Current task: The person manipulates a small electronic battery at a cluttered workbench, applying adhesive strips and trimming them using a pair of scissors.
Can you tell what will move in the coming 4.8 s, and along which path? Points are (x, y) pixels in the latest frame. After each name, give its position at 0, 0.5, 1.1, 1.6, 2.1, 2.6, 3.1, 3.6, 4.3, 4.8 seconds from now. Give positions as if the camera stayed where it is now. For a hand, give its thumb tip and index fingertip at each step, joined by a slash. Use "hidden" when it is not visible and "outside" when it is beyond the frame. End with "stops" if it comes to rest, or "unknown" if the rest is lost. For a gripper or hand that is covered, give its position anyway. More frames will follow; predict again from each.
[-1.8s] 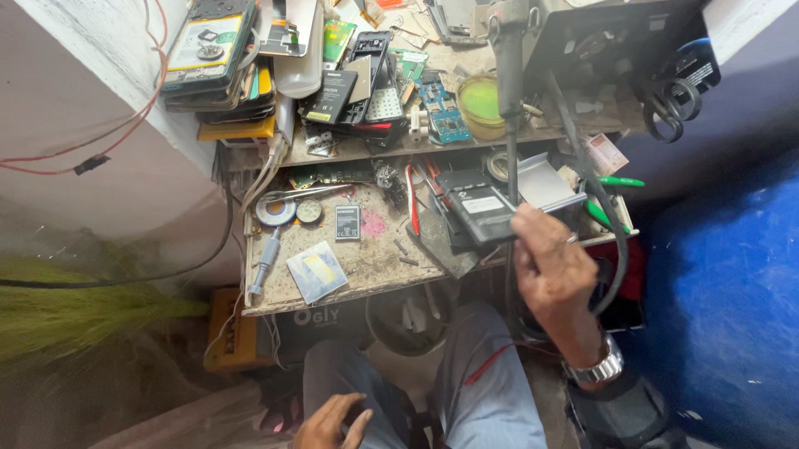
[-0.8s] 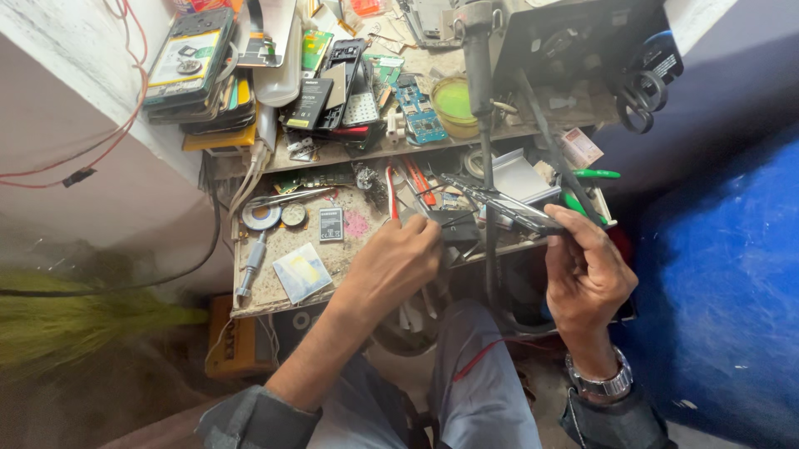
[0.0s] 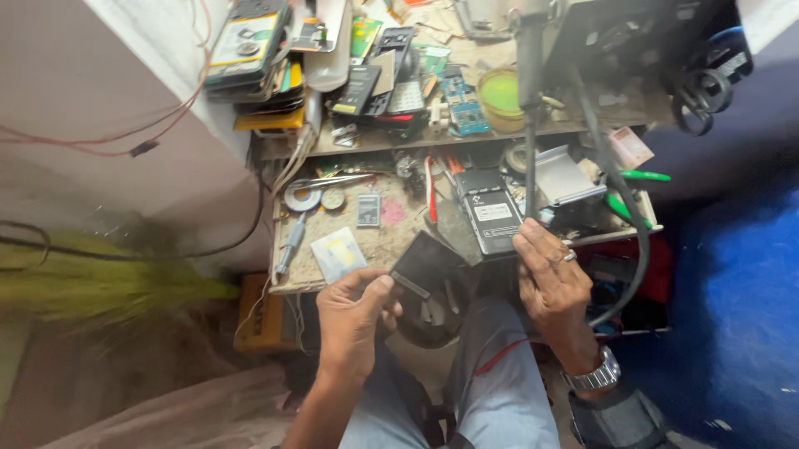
black smartphone with open back: (491, 212) (475, 218) stops
flat rectangular phone battery: (426, 264) (429, 309) (435, 335) (439, 340) (440, 351) (434, 367) (428, 379) (429, 391) (435, 381) (424, 391)
left hand: (387, 281)/(391, 276) (397, 320)/(404, 312) (411, 346)/(419, 337) (416, 371)/(425, 368) (421, 384)/(426, 379) (417, 384)/(421, 368) (417, 387)/(406, 370) (419, 390)/(410, 375) (431, 392)/(418, 375) (421, 399)/(418, 373)
right hand: (526, 253)/(517, 234) (460, 339)/(465, 292) (445, 348)/(441, 332) (457, 341)/(444, 331) (457, 346)/(442, 339) (450, 362)/(438, 354) (440, 396)/(445, 357) (434, 411)/(444, 379) (444, 402)/(449, 369) (451, 384)/(451, 364)

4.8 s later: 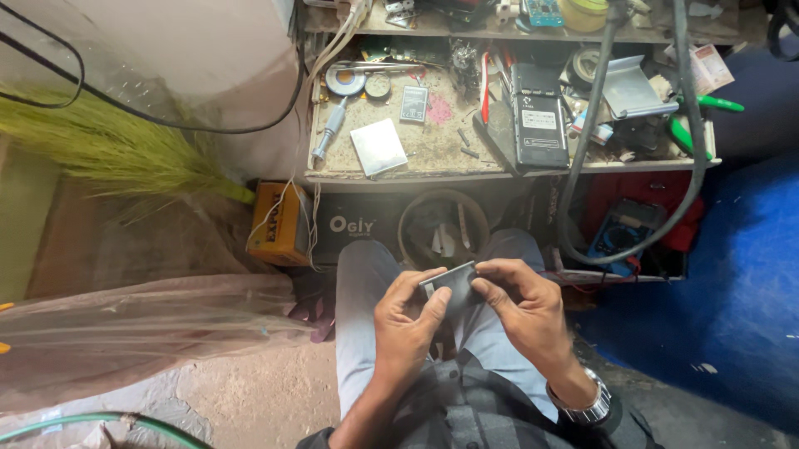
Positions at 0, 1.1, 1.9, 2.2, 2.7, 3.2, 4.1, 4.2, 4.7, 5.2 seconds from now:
flat rectangular phone battery: (451, 288) (443, 298) (447, 299) (446, 300) (448, 300) (447, 299) (444, 305) (438, 296) (447, 289) (469, 269)
left hand: (447, 295)/(446, 273) (460, 297)/(459, 276) (464, 298)/(462, 276) (464, 297)/(460, 275) (465, 297)/(462, 275) (463, 298)/(459, 276) (458, 302)/(454, 281) (454, 299)/(449, 277) (456, 306)/(452, 251) (470, 312)/(465, 297)
right hand: (478, 288)/(479, 270) (475, 292)/(472, 275) (478, 293)/(478, 274) (477, 293)/(477, 274) (481, 292)/(479, 277) (472, 292)/(480, 279) (461, 301)/(478, 293) (464, 309)/(474, 301) (474, 296)/(435, 300) (488, 283)/(454, 258)

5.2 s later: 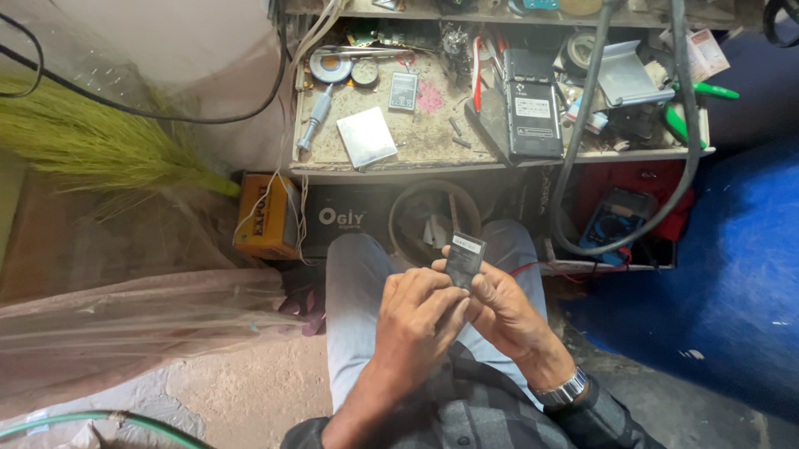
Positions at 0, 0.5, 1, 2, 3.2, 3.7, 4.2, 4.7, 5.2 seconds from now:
flat rectangular phone battery: (463, 263) (463, 264) (460, 269) (453, 276) (464, 300) (461, 296) (472, 298) (461, 287) (456, 282)
black battery label wrapper with white backing: hidden hidden hidden hidden (452, 289) (441, 293) (429, 295) (440, 286) (432, 293)
left hand: (465, 307)/(460, 292) (456, 306)/(450, 290) (455, 310)/(449, 300) (457, 311)/(449, 303) (435, 293)/(424, 293) (456, 311)/(437, 288) (421, 290)/(416, 290) (450, 296)/(428, 251) (441, 290)/(413, 249)
right hand: (482, 277)/(448, 253) (482, 283)/(448, 261) (472, 293)/(450, 254) (470, 299)/(441, 268) (467, 325)/(440, 280) (458, 306)/(442, 297) (477, 297)/(455, 290) (459, 296)/(449, 282) (462, 288)/(458, 260)

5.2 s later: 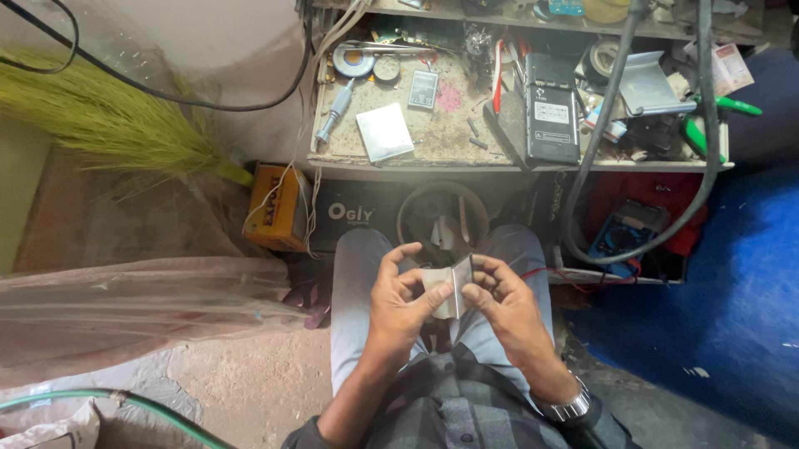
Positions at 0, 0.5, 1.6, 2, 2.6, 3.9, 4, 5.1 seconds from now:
flat rectangular phone battery: (462, 282) (469, 291) (497, 279) (469, 319) (476, 318) (523, 282) (528, 290) (526, 282)
black battery label wrapper with white backing: (438, 291) (442, 294) (423, 303) (422, 299) (429, 317) (481, 184) (526, 130) (559, 73)
left hand: (448, 288)/(421, 246) (448, 295)/(416, 247) (412, 324)/(410, 293) (431, 309)/(439, 259) (448, 308)/(443, 299) (483, 165)/(480, 123) (533, 109)/(534, 77) (526, 290)/(526, 272)
right hand: (468, 287)/(465, 260) (467, 306)/(451, 281) (508, 286)/(496, 274) (490, 326)/(466, 317) (506, 332)/(477, 316) (537, 277)/(522, 267) (544, 280)/(526, 274) (521, 296)/(517, 282)

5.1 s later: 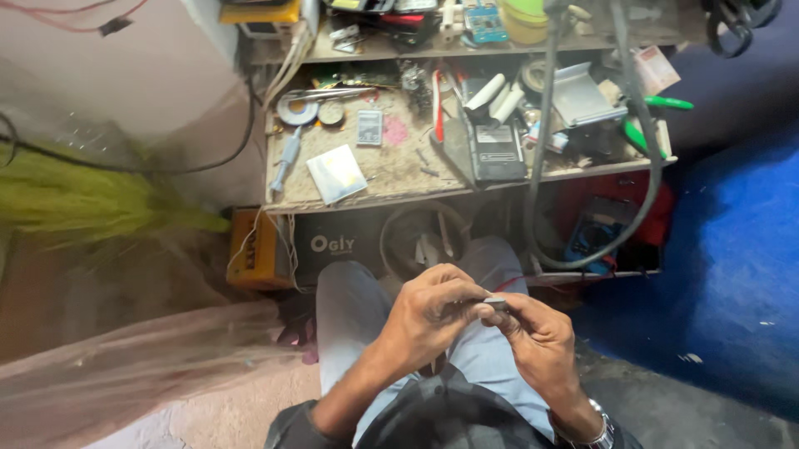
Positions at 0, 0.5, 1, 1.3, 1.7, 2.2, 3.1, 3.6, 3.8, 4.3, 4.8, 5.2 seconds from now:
flat rectangular phone battery: (489, 303) (470, 318) (459, 326) (455, 326) (454, 329) (450, 330) (446, 332) (442, 331) (440, 331) (443, 338) (435, 333) (437, 307)
left hand: (487, 313)/(484, 296) (462, 318)/(463, 310) (449, 314)/(452, 314) (446, 315)/(447, 312) (445, 311)/(449, 312) (442, 308)/(445, 306) (421, 316)/(426, 316) (415, 316)/(424, 314) (414, 317)/(423, 315) (424, 325)/(427, 328) (414, 317)/(419, 317) (409, 304)/(416, 298)
right hand: (489, 316)/(485, 303) (467, 329)/(464, 315) (462, 331)/(457, 316) (458, 327)/(454, 313) (457, 328)/(452, 314) (451, 329)/(447, 314) (452, 327)/(446, 311) (447, 329)/(439, 314) (446, 331)/(440, 314) (445, 334)/(440, 318) (443, 328)/(437, 314) (448, 316)/(433, 310)

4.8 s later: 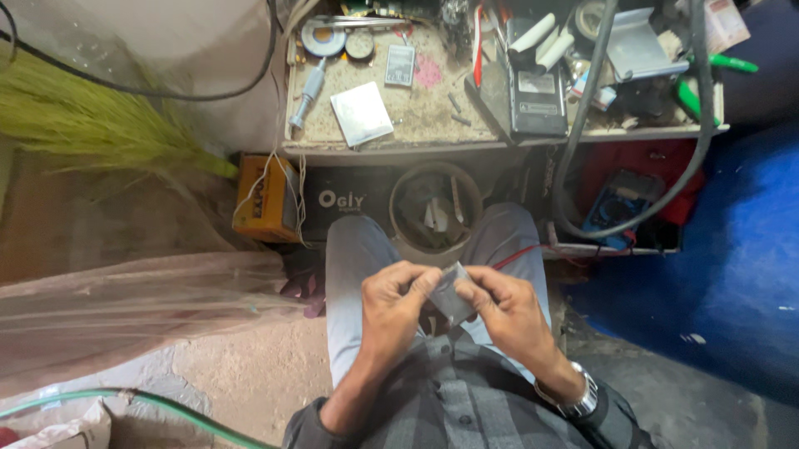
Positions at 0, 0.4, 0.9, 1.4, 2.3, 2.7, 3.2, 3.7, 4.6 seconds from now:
flat rectangular phone battery: (453, 293) (458, 267) (459, 281) (463, 277) (459, 288) (465, 285) (464, 290) (466, 290) (467, 284)
left hand: (434, 275)/(438, 276) (430, 261)/(436, 257) (425, 275)/(433, 276) (436, 278)/(438, 278) (425, 279)/(432, 282) (417, 276)/(438, 288) (424, 289)/(436, 290) (420, 287)/(438, 295) (431, 300)/(437, 290)
right hand: (462, 289)/(455, 276) (468, 278)/(451, 271) (475, 289)/(458, 286) (472, 285)/(458, 280) (468, 294)/(457, 293) (473, 286)/(456, 287) (471, 290)/(462, 294) (471, 290)/(462, 282) (472, 281)/(465, 277)

